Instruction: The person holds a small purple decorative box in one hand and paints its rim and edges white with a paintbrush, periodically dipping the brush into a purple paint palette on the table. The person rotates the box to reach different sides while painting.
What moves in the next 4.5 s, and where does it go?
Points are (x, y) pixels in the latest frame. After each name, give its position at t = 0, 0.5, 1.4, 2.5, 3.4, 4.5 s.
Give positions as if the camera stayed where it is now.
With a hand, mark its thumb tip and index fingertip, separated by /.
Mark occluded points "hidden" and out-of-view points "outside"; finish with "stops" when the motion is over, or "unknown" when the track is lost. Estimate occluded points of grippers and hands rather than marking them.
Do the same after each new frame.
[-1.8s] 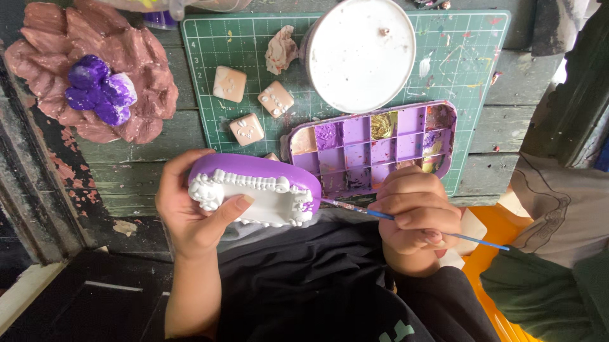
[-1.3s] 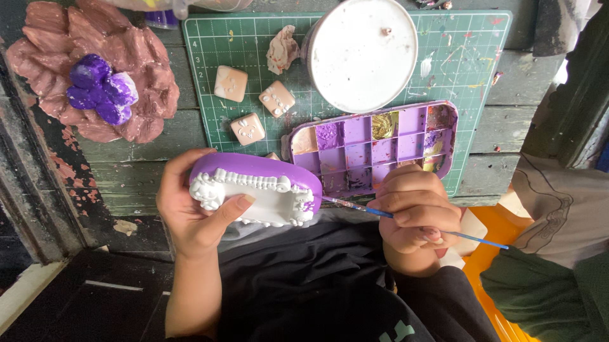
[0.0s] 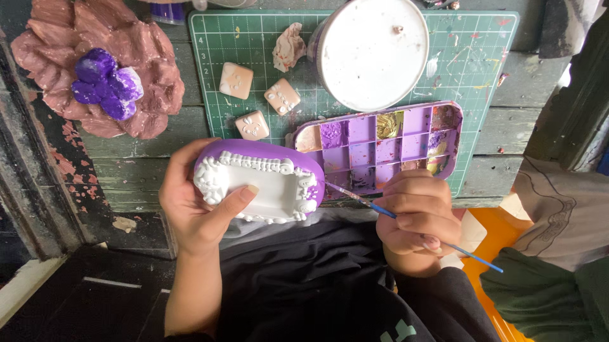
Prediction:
purple and white decorative box: (259, 182) (259, 182) (261, 179) (262, 178) (261, 177) (274, 179)
thin blue paintbrush: (413, 226) (412, 227) (396, 238) (397, 239) (397, 236) (432, 201)
left hand: (248, 188)/(215, 143) (248, 188)/(215, 143) (251, 186)/(217, 140) (251, 186)/(217, 139) (251, 184)/(217, 139) (264, 190)/(233, 136)
right hand: (432, 246)/(409, 216) (425, 244)/(398, 215) (404, 265)/(381, 229) (402, 257)/(378, 225) (399, 253)/(378, 222) (455, 216)/(428, 195)

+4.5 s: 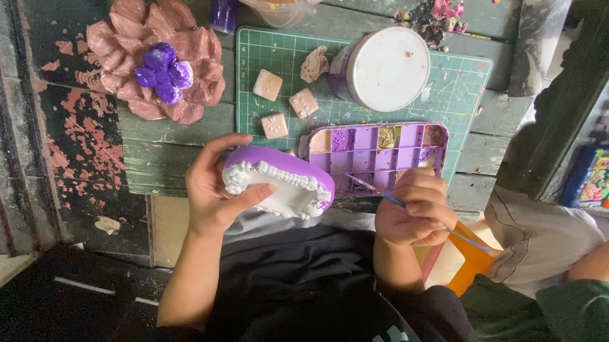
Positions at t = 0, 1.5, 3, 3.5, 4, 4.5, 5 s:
purple and white decorative box: (278, 182) (247, 215) (267, 212) (269, 212) (263, 210) (257, 211) (253, 212)
thin blue paintbrush: (419, 214) (393, 191) (432, 244) (437, 234) (433, 225) (425, 222) (419, 221)
left hand: (268, 192)/(245, 139) (228, 216)/(228, 180) (256, 214)/(246, 183) (257, 214)/(249, 183) (248, 215)/(243, 178) (244, 213)/(238, 177) (239, 214)/(235, 175)
right hand: (439, 228)/(416, 209) (388, 178)/(381, 170) (432, 256)/(389, 236) (449, 251)/(399, 230) (441, 241)/(400, 221) (430, 237)/(391, 220) (423, 235)/(386, 221)

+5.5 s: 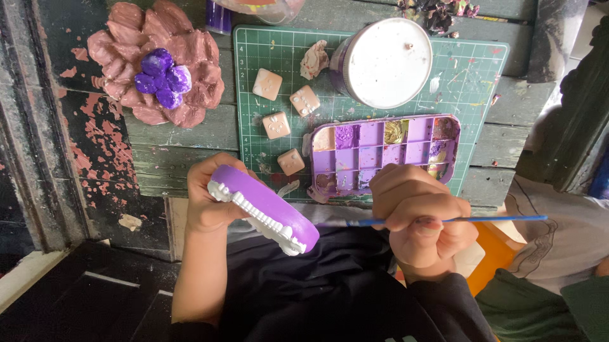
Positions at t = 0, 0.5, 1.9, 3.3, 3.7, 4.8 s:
purple and white decorative box: (263, 209) (263, 210) (273, 208) (272, 208) (271, 205) (272, 173)
thin blue paintbrush: (428, 221) (429, 222) (429, 231) (424, 226) (433, 233) (436, 190)
left hand: (250, 212)/(242, 175) (249, 211)/(242, 174) (261, 209)/(253, 178) (260, 210)/(252, 178) (259, 207)/(251, 173) (260, 182)/(254, 149)
right hand: (430, 233)/(392, 215) (433, 235)/(394, 221) (423, 246)/(385, 223) (420, 240)/(385, 218) (428, 244)/(393, 227) (452, 198)/(434, 183)

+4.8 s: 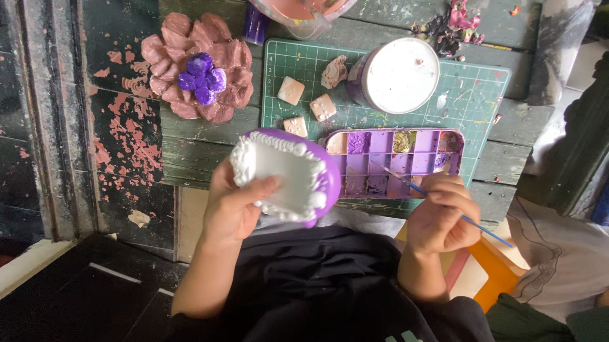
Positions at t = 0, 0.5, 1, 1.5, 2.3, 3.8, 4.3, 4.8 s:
purple and white decorative box: (285, 176) (281, 168) (288, 158) (287, 161) stops
thin blue paintbrush: (440, 202) (427, 197) (407, 200) (406, 197) (409, 202) (403, 229) stops
left hand: (273, 183)/(269, 153) (280, 180)/(246, 138) (286, 171)/(258, 130) (283, 169)/(257, 127) (285, 170)/(258, 129) (289, 169)/(258, 134) stops
right hand: (455, 210)/(438, 196) (431, 200)/(422, 185) (405, 190)/(401, 185) (402, 187)/(399, 183) (405, 192)/(401, 187) (408, 235)/(391, 226) (408, 229)/(392, 220) (407, 235)/(393, 225)

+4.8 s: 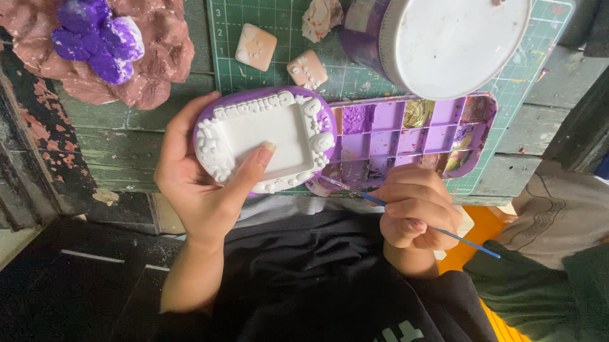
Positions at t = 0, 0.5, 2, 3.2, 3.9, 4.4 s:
thin blue paintbrush: (407, 215) (408, 212) (415, 220) (425, 225) (415, 215) (406, 221)
right hand: (416, 223)/(395, 205) (410, 212)/(390, 199) (419, 230)/(398, 197) (431, 230)/(401, 204) (417, 219)/(393, 204) (410, 228)/(384, 209)

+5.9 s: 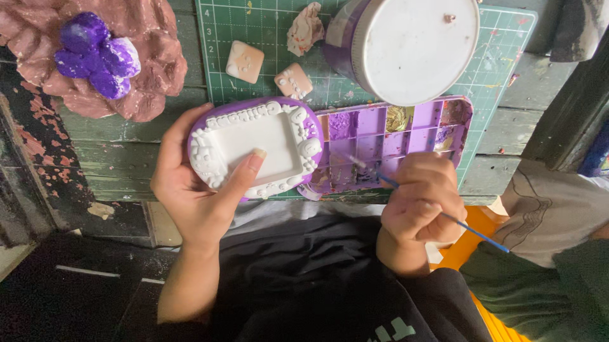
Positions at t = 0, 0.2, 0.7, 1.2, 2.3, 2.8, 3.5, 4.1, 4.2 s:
thin blue paintbrush: (428, 203) (403, 221) (400, 221) (392, 235) (400, 223) (397, 217) (395, 222) (390, 234) (390, 232)
right hand: (431, 210)/(418, 190) (408, 229)/(382, 210) (396, 227)/(376, 208) (390, 235)/(372, 216) (399, 229)/(375, 211) (394, 216)/(374, 202) (390, 221)/(373, 211) (383, 236)/(367, 217) (382, 233)/(368, 215)

